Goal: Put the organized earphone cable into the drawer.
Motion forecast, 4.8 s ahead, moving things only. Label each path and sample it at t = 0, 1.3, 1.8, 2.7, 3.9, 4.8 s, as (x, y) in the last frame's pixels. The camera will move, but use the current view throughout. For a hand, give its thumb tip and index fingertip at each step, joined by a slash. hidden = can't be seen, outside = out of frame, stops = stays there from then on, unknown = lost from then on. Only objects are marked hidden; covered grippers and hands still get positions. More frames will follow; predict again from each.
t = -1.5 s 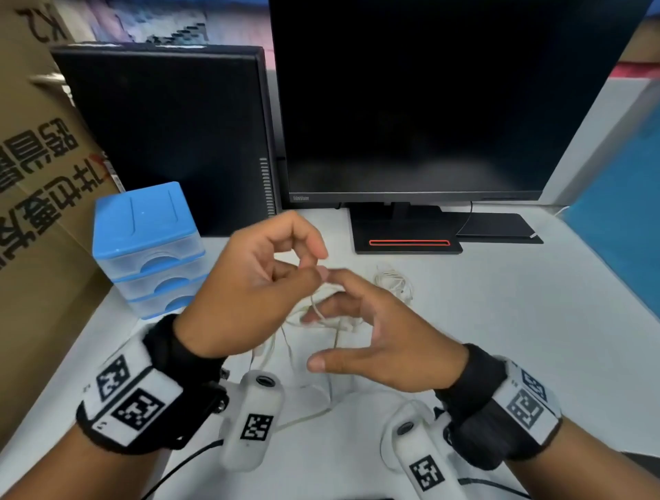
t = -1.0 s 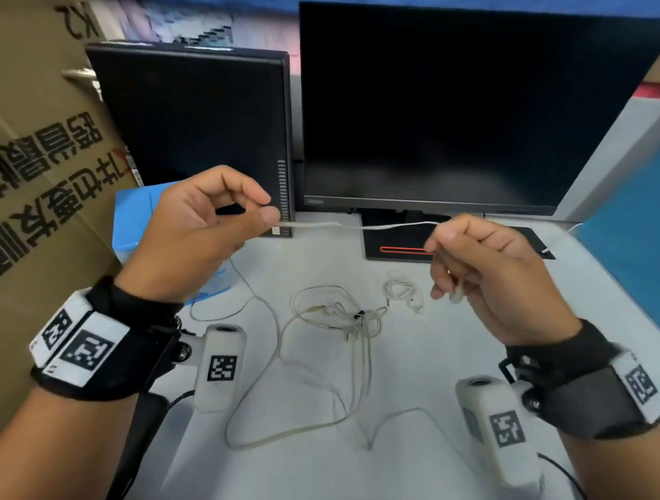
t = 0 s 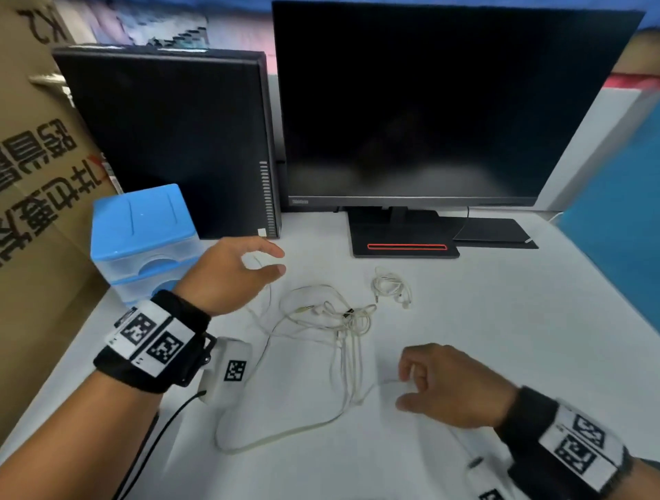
white earphone cable: (276, 328) (354, 361) (349, 280) (350, 280) (351, 278) (324, 260)
left hand: (286, 265)/(286, 258) (372, 339)/(367, 361) (344, 279)/(339, 315) (328, 272)/(328, 304) (337, 279)/(359, 281) (318, 257)/(351, 242)
right hand: (393, 402)/(402, 382) (362, 327)/(367, 328) (374, 269)/(367, 278) (378, 277)/(374, 276) (377, 261)/(363, 284) (366, 277)/(352, 294)

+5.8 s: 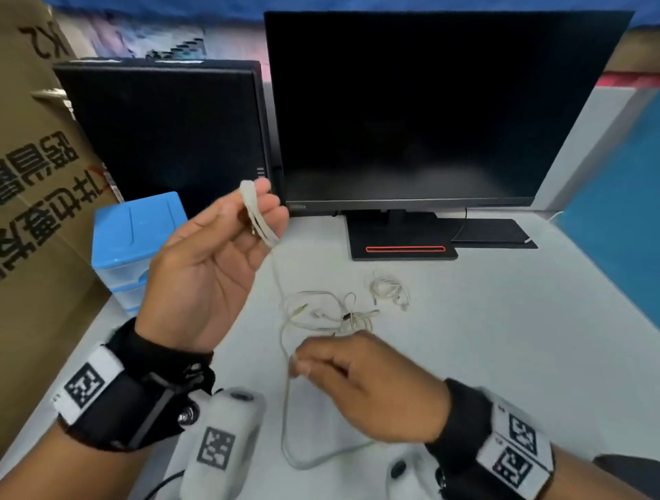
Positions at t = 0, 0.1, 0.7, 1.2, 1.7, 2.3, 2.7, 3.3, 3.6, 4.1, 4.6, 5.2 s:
white earphone cable: (257, 214) (248, 215) (292, 273) (275, 234) (319, 280) (306, 269) (332, 283) (336, 301) (338, 307) (332, 305) (341, 324) (357, 326)
left hand: (231, 210)/(264, 186) (231, 209)/(257, 192) (286, 258)/(297, 272) (259, 223)/(293, 211) (305, 267)/(343, 268) (279, 244)/(318, 239) (327, 308)/(350, 267) (342, 318)/(353, 297) (340, 327)/(358, 317) (324, 327)/(339, 321) (328, 339)/(348, 323) (347, 341)/(361, 329)
right hand: (306, 362)/(295, 380) (293, 377)/(286, 397) (398, 263)/(382, 293) (356, 310)/(353, 330) (337, 327)/(333, 349) (328, 311)/(309, 310) (330, 303)/(338, 311) (361, 298)/(342, 272) (351, 316)/(332, 301) (332, 324)/(331, 308) (344, 313)/(346, 317) (355, 312)/(358, 320)

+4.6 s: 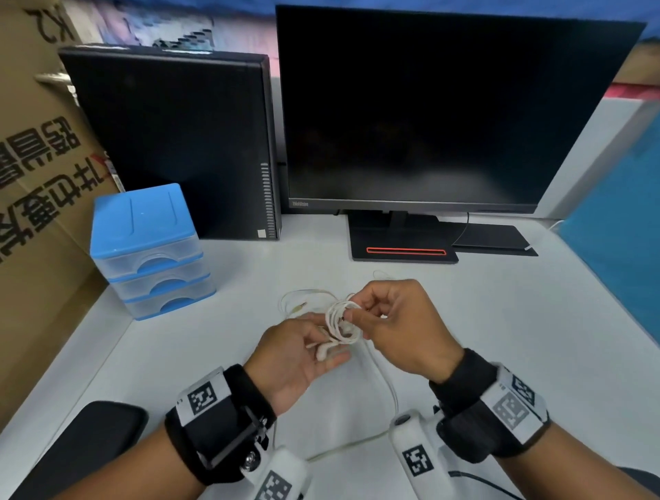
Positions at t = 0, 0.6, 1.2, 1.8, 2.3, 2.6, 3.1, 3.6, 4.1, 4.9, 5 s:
white earphone cable: (341, 324) (357, 327) (345, 315) (355, 278) (346, 282) (344, 289) (351, 295) (357, 281) (344, 304) stops
left hand: (327, 338)/(348, 323) (347, 341)/(361, 329) (360, 335)/(364, 296) (321, 274)/(358, 247) (328, 270)/(350, 264) (328, 274)/(344, 278) (338, 279)/(353, 301) (340, 288)/(354, 293) (332, 301)/(339, 287) (330, 303)/(336, 290) (331, 301)/(340, 292)
right hand: (345, 312)/(347, 317) (357, 312)/(359, 320) (355, 305)/(347, 309) (379, 280)/(373, 262) (356, 294)/(348, 291) (352, 299)/(343, 292) (357, 305)/(349, 302) (365, 285)/(359, 285) (346, 307)/(342, 308) stops

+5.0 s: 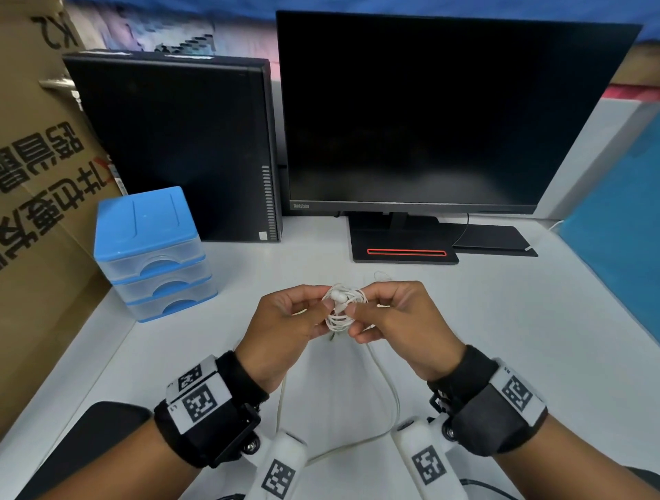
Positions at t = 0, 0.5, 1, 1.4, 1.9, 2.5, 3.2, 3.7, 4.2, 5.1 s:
white earphone cable: (343, 307) (341, 309) (344, 307) (340, 310) (339, 310) (339, 303) (399, 312) (414, 339) stops
beige flat earphone cable: (371, 359) (371, 359) (371, 359) (371, 359) (371, 359) (371, 359) (371, 359) (371, 359) (393, 352) (292, 285)
left hand: (332, 301)/(341, 293) (329, 303)/(341, 295) (331, 308)/(348, 290) (338, 331)/(349, 297) (321, 288)/(341, 292) (328, 298)/(337, 302) (407, 302)/(403, 293) (409, 327)/(406, 325) (375, 320)/(366, 322) (313, 251)/(321, 242)
right hand: (346, 307)/(342, 309) (345, 314)/(342, 315) (353, 305)/(351, 303) (348, 308)/(349, 308) (341, 309)/(345, 311) (334, 313)/(345, 313) (401, 310)/(399, 289) (420, 336)/(433, 330) (447, 308)/(458, 315) (322, 235)/(322, 252)

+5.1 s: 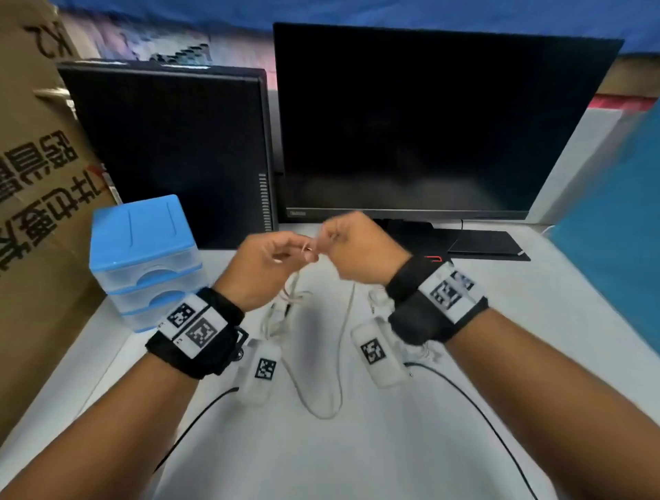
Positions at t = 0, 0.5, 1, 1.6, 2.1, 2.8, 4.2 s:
beige flat earphone cable: (299, 299) (260, 234) (222, 268) (258, 282) (242, 285) (240, 272) (205, 282)
left hand: (311, 258)/(319, 250) (288, 243)/(292, 235) (267, 253)/(263, 277) (280, 261)/(293, 261) (281, 275)/(284, 273) (247, 255)/(243, 261) (226, 228)/(254, 235)
right hand: (320, 243)/(320, 260) outside (266, 114)/(273, 131) (269, 240)/(276, 217) (269, 198)/(274, 221) (269, 179)/(258, 181) (248, 268)/(243, 276)

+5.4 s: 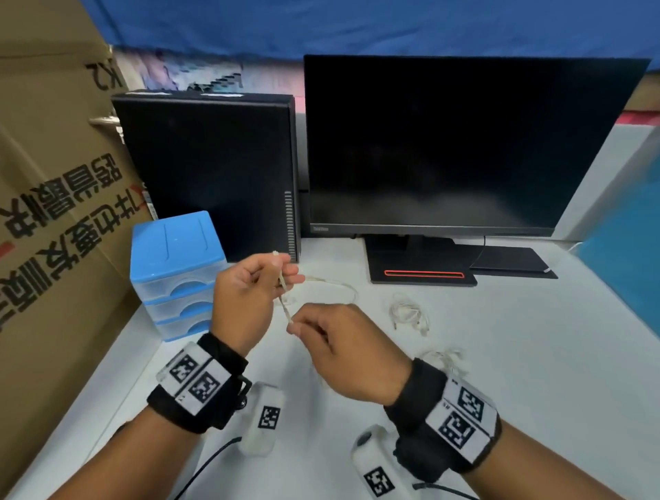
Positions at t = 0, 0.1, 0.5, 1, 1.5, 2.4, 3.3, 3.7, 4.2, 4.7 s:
beige flat earphone cable: (289, 294) (300, 296) (324, 274) (251, 269) (272, 240) (233, 217) (239, 219) (247, 227) (243, 232) (226, 222)
left hand: (276, 256)/(291, 260) (289, 269)/(303, 279) (317, 276)/(326, 284) (227, 239)/(251, 230) (255, 230)/(286, 220) (203, 205)/(242, 192) (181, 189)/(245, 192) (218, 205)/(258, 201) (228, 205)/(252, 214) (202, 192)/(226, 191)
right hand: (295, 323)/(302, 343) (296, 311)/(295, 330) (324, 248)/(314, 256) (269, 318)/(273, 336) (300, 233)/(290, 250) (276, 269)/(264, 291) (266, 287)/(263, 315) (257, 304)/(257, 333) (266, 234)/(254, 228) (270, 229)/(253, 235)

